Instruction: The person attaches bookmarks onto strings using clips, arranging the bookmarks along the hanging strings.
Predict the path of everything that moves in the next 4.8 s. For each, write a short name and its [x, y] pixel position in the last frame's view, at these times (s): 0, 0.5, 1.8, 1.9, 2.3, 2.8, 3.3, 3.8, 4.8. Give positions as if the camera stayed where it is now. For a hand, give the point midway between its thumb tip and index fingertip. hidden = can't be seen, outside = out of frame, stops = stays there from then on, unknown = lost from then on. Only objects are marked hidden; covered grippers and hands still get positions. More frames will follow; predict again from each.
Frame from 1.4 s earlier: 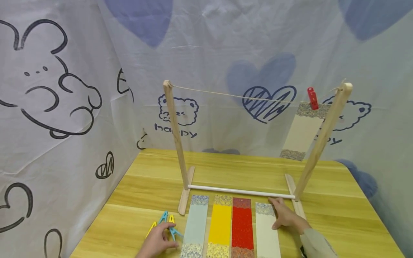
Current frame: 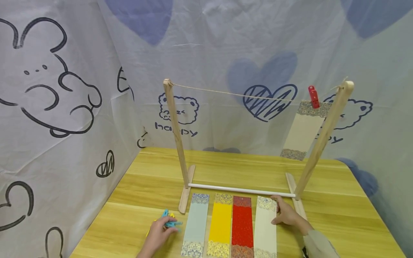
cream bookmark with patterned ends: [265, 228] [265, 228] [267, 226] [268, 226] [267, 225] [266, 223] [267, 221] [267, 211] [266, 189]
blue clip: [172, 224] [176, 218] [184, 206] [185, 207] [188, 204] [194, 202] [199, 198] [204, 192] [213, 176]
left hand: [178, 220] [178, 215] [187, 203] [188, 203] [191, 199] [193, 196] [197, 194] [199, 187] [209, 172]
right hand: [266, 205] [266, 205] [267, 203] [267, 203] [266, 201] [266, 200] [267, 196] [269, 190] [270, 169]

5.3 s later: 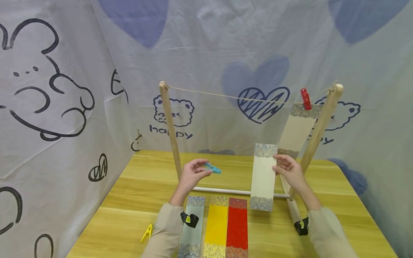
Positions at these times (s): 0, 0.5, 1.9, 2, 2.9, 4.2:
cream bookmark with patterned ends: [263, 178] [265, 169] [269, 155] [269, 154] [271, 145] [273, 140]
blue clip: [213, 169] [213, 160] [235, 125] [238, 121] [259, 98] [276, 91]
left hand: [209, 164] [209, 156] [229, 122] [231, 119] [252, 96] [269, 89]
right hand: [269, 161] [271, 152] [276, 139] [276, 138] [278, 130] [282, 126]

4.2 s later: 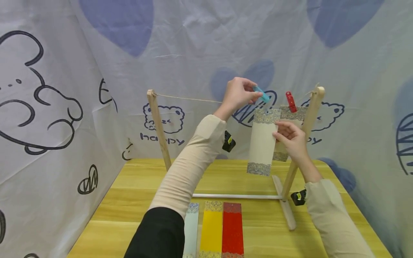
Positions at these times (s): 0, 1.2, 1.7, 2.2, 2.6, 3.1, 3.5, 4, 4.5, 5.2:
cream bookmark with patterned ends: [263, 143] [262, 142] [263, 140] [265, 140] [257, 140] [254, 145] stops
blue clip: [263, 95] [264, 103] [263, 106] [262, 108] [263, 108] [261, 114] stops
left hand: [256, 93] [260, 99] [259, 101] [258, 102] [260, 99] [258, 100] [259, 101] [259, 107] [246, 119] [229, 141]
right hand: [270, 128] [269, 128] [270, 126] [271, 127] [265, 129] [265, 134] [266, 137] [270, 141] [271, 145] [268, 153]

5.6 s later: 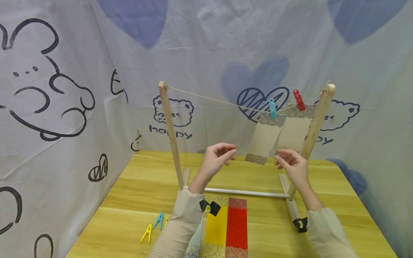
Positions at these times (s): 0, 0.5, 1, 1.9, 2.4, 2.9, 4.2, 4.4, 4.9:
left hand: [233, 149] [227, 161] [216, 170] [199, 185] [188, 195] [175, 201] [166, 217] stops
right hand: [272, 153] [266, 158] [260, 166] [251, 181] [248, 190] [246, 194] [240, 201] stops

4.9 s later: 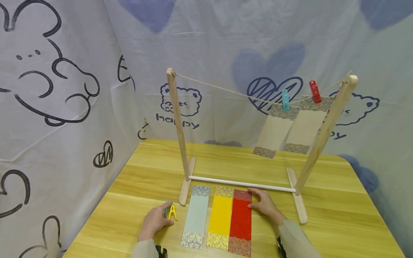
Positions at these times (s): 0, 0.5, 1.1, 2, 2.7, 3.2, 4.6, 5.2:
yellow clip: [172, 212] [172, 212] [172, 212] [172, 213] [170, 207] [170, 202] [178, 199] [181, 196]
left hand: [174, 208] [174, 209] [174, 209] [175, 209] [173, 204] [173, 199] [177, 194] [179, 190]

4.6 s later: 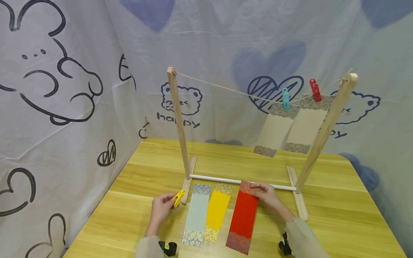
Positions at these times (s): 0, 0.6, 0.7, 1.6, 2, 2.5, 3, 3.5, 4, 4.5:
red bookmark: [243, 216] [243, 216] [243, 216] [246, 210] [246, 209] [246, 204] [242, 197] [244, 189] [245, 180] [245, 175]
yellow clip: [179, 198] [181, 194] [182, 193] [189, 189] [191, 188] [196, 183] [199, 177] [198, 170] [200, 164] [201, 159]
left hand: [178, 193] [179, 189] [180, 188] [187, 182] [187, 180] [194, 178] [196, 173] [195, 167] [195, 161] [197, 156]
right hand: [248, 186] [247, 186] [247, 186] [247, 179] [247, 178] [247, 173] [247, 169] [249, 163] [250, 155] [250, 150]

